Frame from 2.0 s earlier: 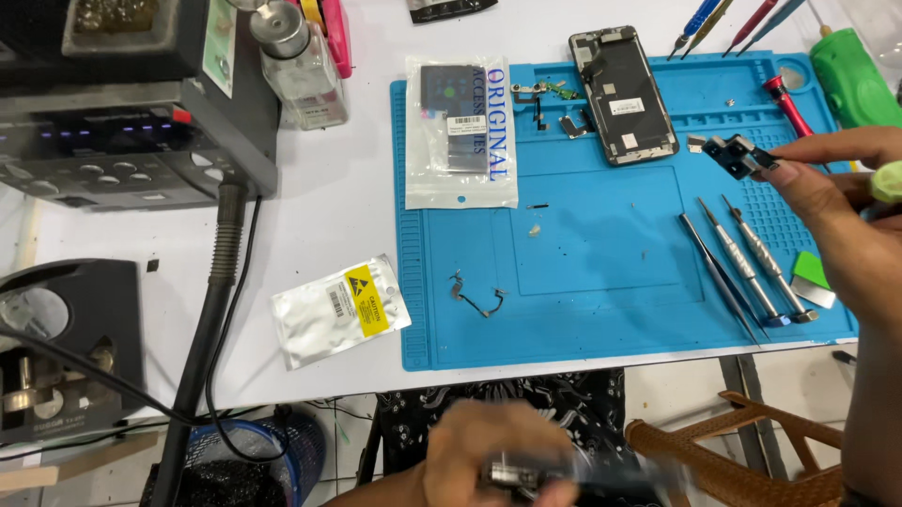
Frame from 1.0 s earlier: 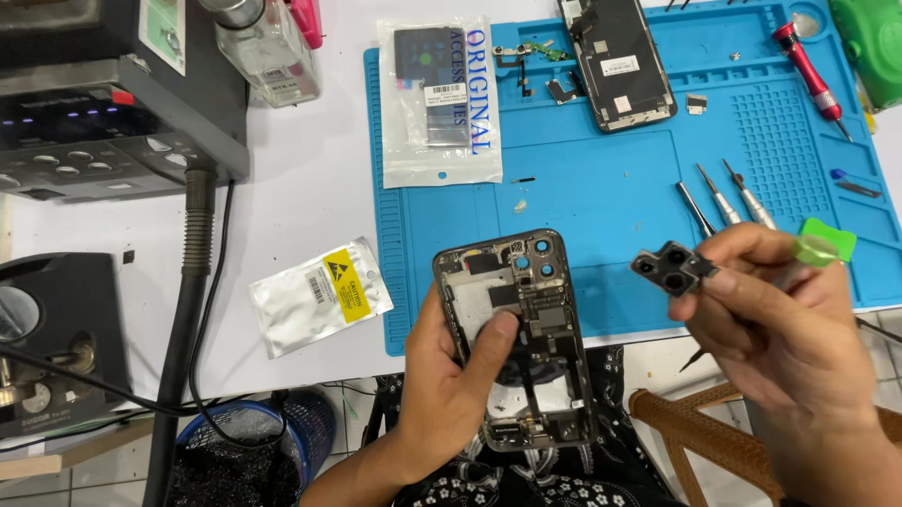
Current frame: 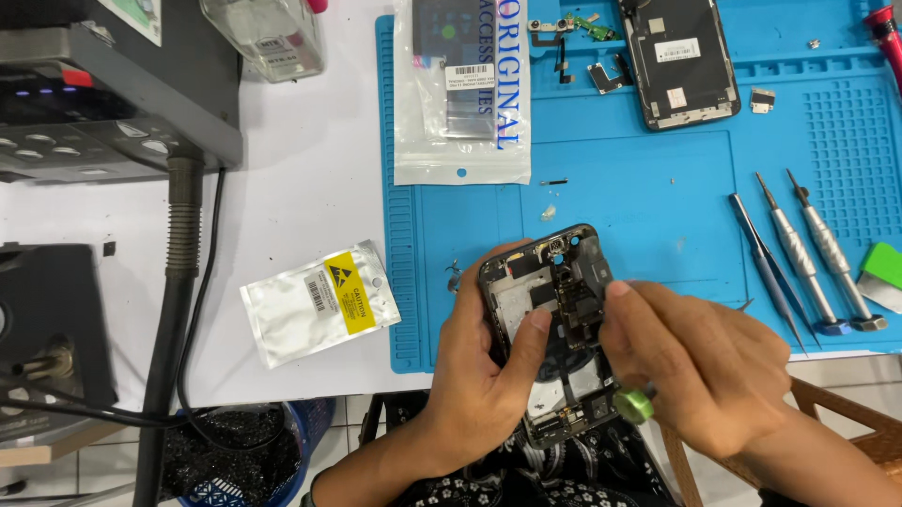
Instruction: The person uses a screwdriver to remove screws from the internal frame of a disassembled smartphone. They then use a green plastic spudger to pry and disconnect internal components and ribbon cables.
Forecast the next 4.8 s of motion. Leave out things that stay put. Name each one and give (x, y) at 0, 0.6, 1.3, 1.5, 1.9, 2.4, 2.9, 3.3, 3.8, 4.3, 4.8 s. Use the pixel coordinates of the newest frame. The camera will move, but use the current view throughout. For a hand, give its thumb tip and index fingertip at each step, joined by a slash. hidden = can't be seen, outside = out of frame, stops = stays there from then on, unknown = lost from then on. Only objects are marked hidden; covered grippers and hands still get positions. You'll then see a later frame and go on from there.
open smartphone housing: (554, 335) (552, 339) (550, 342) (546, 344) (545, 347) (549, 361) (546, 360) (547, 353) (587, 361) (608, 369) (613, 383)
triple-lens rear camera module: (593, 268) (579, 262) (576, 261) (575, 261) (581, 262) (589, 275) (586, 275) (580, 263) (641, 261) (675, 286) (679, 308)
silver screwdriver with green cap: (651, 392) (629, 378) (656, 351) (634, 369) (656, 366) (661, 275) (662, 291) (686, 315) (744, 319) (767, 357) (776, 396)
left hand: (542, 314)/(527, 252) (538, 315)/(525, 255) (535, 314)/(523, 254) (533, 315)/(523, 253) (534, 320)/(524, 252) (539, 330)/(532, 266) (533, 331)/(525, 263) (529, 322)/(521, 254) (609, 315)/(584, 259) (646, 337)/(625, 280) (653, 357)/(639, 310)
right hand: (616, 312)/(617, 294) (583, 333)/(586, 291) (598, 305)/(579, 280) (601, 320)/(577, 290) (595, 311)/(593, 274) (590, 269)/(590, 273) (595, 284)/(610, 305) (601, 320)/(598, 251) (644, 307)/(620, 249) (666, 336)/(648, 276) (669, 360)/(652, 293)

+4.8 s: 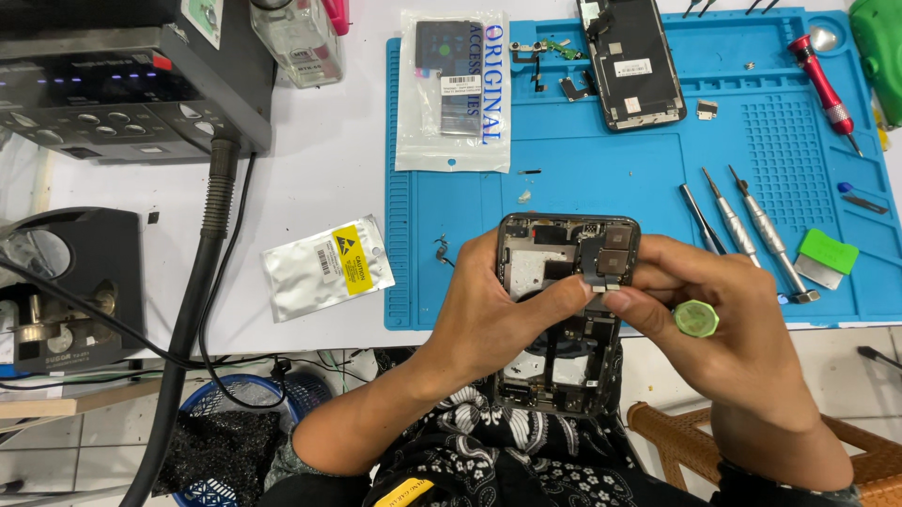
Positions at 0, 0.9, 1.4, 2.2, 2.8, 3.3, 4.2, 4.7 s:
open smartphone housing: (562, 314) (545, 303) (538, 297) (535, 297) (545, 294) (497, 275) (419, 268) (324, 250)
triple-lens rear camera module: (613, 249) (588, 229) (580, 228) (571, 224) (589, 215) (526, 195) (427, 187) (316, 162)
silver screwdriver with green cap: (691, 320) (663, 272) (654, 267) (633, 271) (670, 260) (756, 197) (744, 237) (674, 206)
left hand: (588, 281)/(582, 253) (568, 259)/(555, 227) (558, 254)/(537, 229) (546, 255)/(519, 220) (530, 275)/(536, 220) (511, 265)/(490, 228) (417, 258)/(398, 225) (316, 235)/(280, 186)
right hand: (609, 297)/(596, 244) (603, 269)/(570, 235) (596, 258)/(569, 249) (579, 252)/(575, 220) (591, 255)/(598, 225) (728, 224)/(719, 176) (734, 239)/(741, 222) (682, 215)/(686, 192)

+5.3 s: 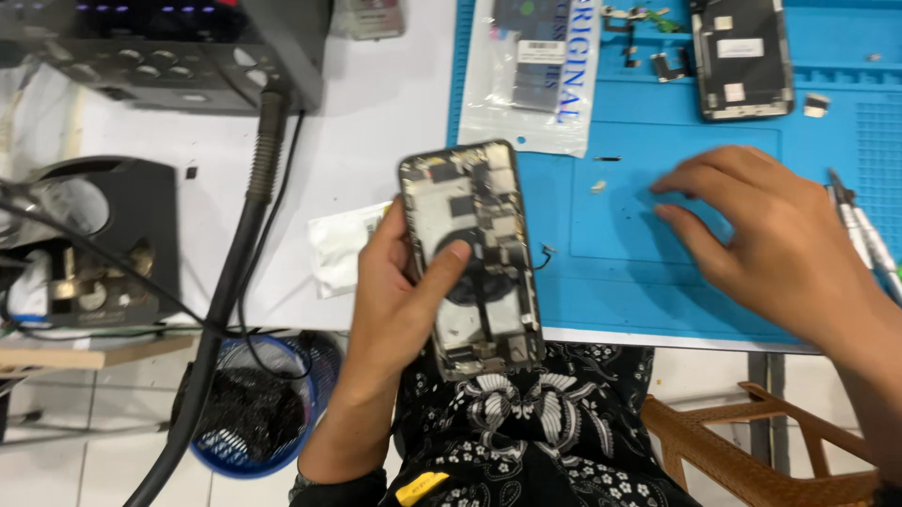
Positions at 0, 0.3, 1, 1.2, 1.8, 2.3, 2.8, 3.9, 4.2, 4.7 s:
open smartphone housing: (472, 261) (493, 261) (496, 265) (492, 267) (521, 289) (531, 286) (589, 332) stops
triple-lens rear camera module: (499, 169) (523, 175) (527, 180) (520, 180) (563, 210) (572, 197) (650, 244) (654, 259) stops
front camera module with flex cables: (623, 17) (623, 17) (623, 17) (623, 17) (614, 17) (688, 46) (603, 251) (601, 256) stops
left hand: (462, 242)/(450, 190) (486, 241)/(480, 193) (489, 245)/(481, 197) (487, 246)/(476, 195) (520, 270)/(517, 221) (524, 261)/(527, 209) (582, 285)/(591, 258) (579, 277)/(591, 271) (573, 275)/(591, 268) (570, 276)/(586, 265)
right hand: (662, 214)/(658, 191) (624, 163)/(615, 149) (622, 159)/(627, 154) (667, 138)/(661, 133) (651, 54)/(622, 44) (713, 64)/(692, 75) (632, 377)/(612, 331) (618, 349)/(607, 306) (612, 347)/(610, 314) (587, 352)/(614, 307)

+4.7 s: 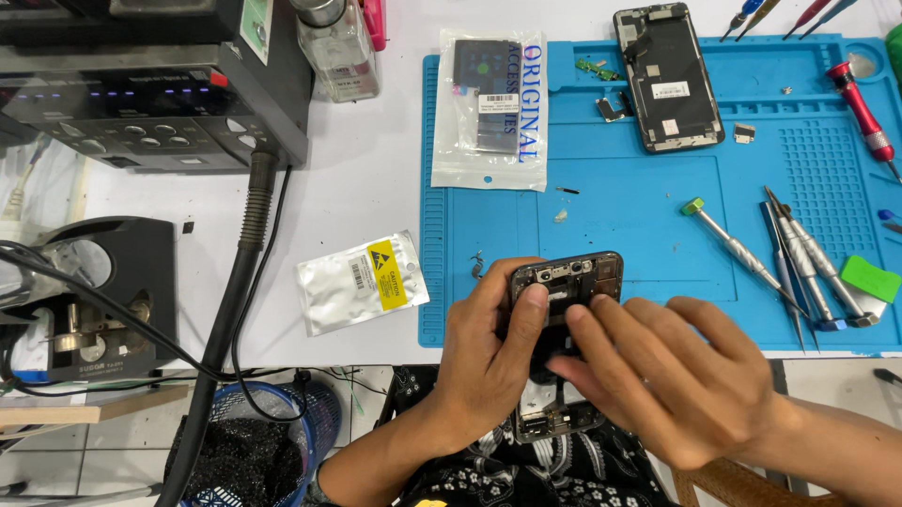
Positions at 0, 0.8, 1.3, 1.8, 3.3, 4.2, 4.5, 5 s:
open smartphone housing: (564, 348) (577, 366) (577, 365) (574, 371) (575, 365) (565, 344) (563, 319) (581, 337)
triple-lens rear camera module: (607, 275) hidden hidden hidden hidden (612, 274) (586, 242) (573, 258)
front camera module with flex cables: (562, 272) (575, 294) (579, 295) (583, 299) (584, 289) (571, 263) (539, 237) (526, 269)
left hand: (537, 291)/(555, 282) (554, 314)/(570, 301) (548, 307)/(570, 302) (551, 308)/(571, 307) (559, 299)/(574, 279) (558, 276)/(565, 260) (534, 259)/(533, 235) (554, 284)/(545, 251)
right hand: (559, 360)/(578, 316) (601, 298)/(593, 294) (605, 300)/(597, 293) (609, 306)/(600, 301) (602, 300)/(599, 289) (611, 286)/(604, 261) (594, 329)/(593, 276) (613, 348)/(606, 285)

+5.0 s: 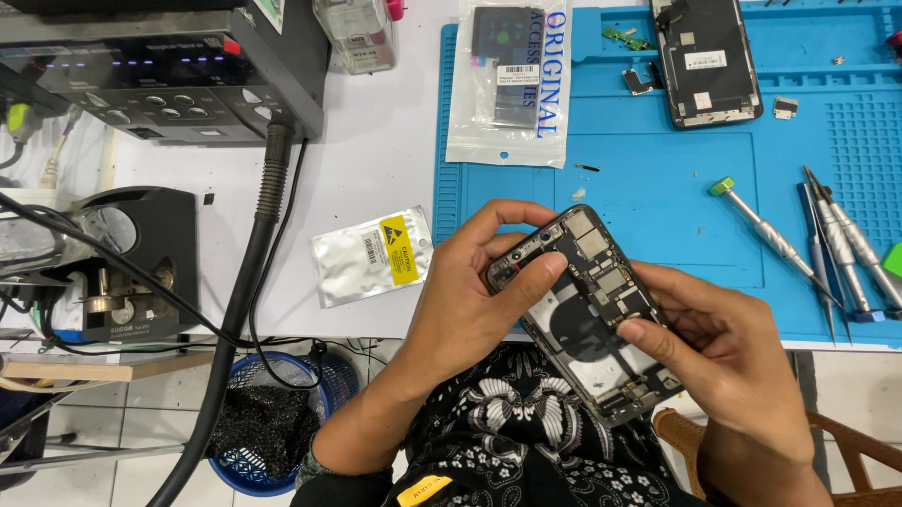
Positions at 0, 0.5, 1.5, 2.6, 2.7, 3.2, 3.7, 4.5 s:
open smartphone housing: (591, 315) (591, 321) (588, 315) (578, 315) (577, 315) (584, 317) (584, 318) (608, 339)
triple-lens rear camera module: (586, 234) (591, 242) (596, 232) (586, 239) (585, 239) (592, 234) (588, 238) (623, 263)
front camera module with flex cables: (536, 244) (536, 252) (543, 240) (534, 248) (532, 246) (541, 243) (542, 244) (578, 276)
left hand: (563, 259)/(556, 225) (556, 263)/(560, 232) (531, 263)/(550, 220) (547, 258)/(553, 224) (545, 258)/(552, 223) (524, 268)/(549, 218) (533, 267)/(554, 222) (559, 298)/(584, 248)
right hand: (625, 328)/(621, 264) (629, 337)/(626, 271) (633, 333)/(641, 266) (619, 332)/(623, 268) (618, 332)/(623, 268) (628, 332)/(637, 268) (621, 310)/(618, 236) (603, 273)/(600, 251)

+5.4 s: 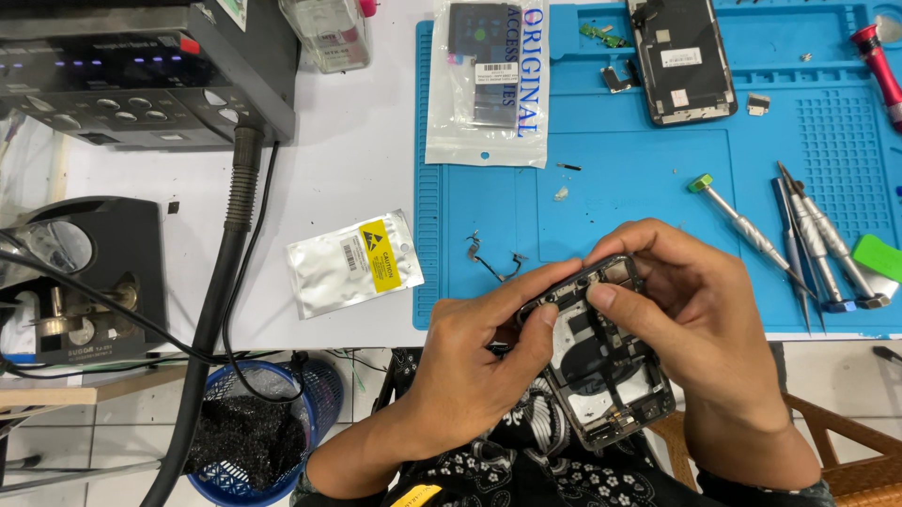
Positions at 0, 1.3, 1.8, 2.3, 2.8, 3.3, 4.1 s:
open smartphone housing: (598, 352) (594, 340) (591, 337) (586, 333) (585, 332) (598, 333) (593, 327)
front camera module with flex cables: (571, 292) (566, 273) (570, 274) (573, 274) (571, 276) (582, 271) (576, 265)
left hand: (553, 310)/(573, 263) (597, 325)/(578, 253) (609, 332)/(571, 241) (612, 324)/(570, 219) (615, 329)/(574, 228) (599, 308)/(590, 266) (612, 311)/(586, 261)
right hand: (594, 287)/(593, 261) (595, 274)/(599, 251) (596, 278)/(603, 257) (595, 275)/(606, 258) (599, 278)/(605, 259) (607, 270)/(615, 251) (601, 267)/(612, 249)

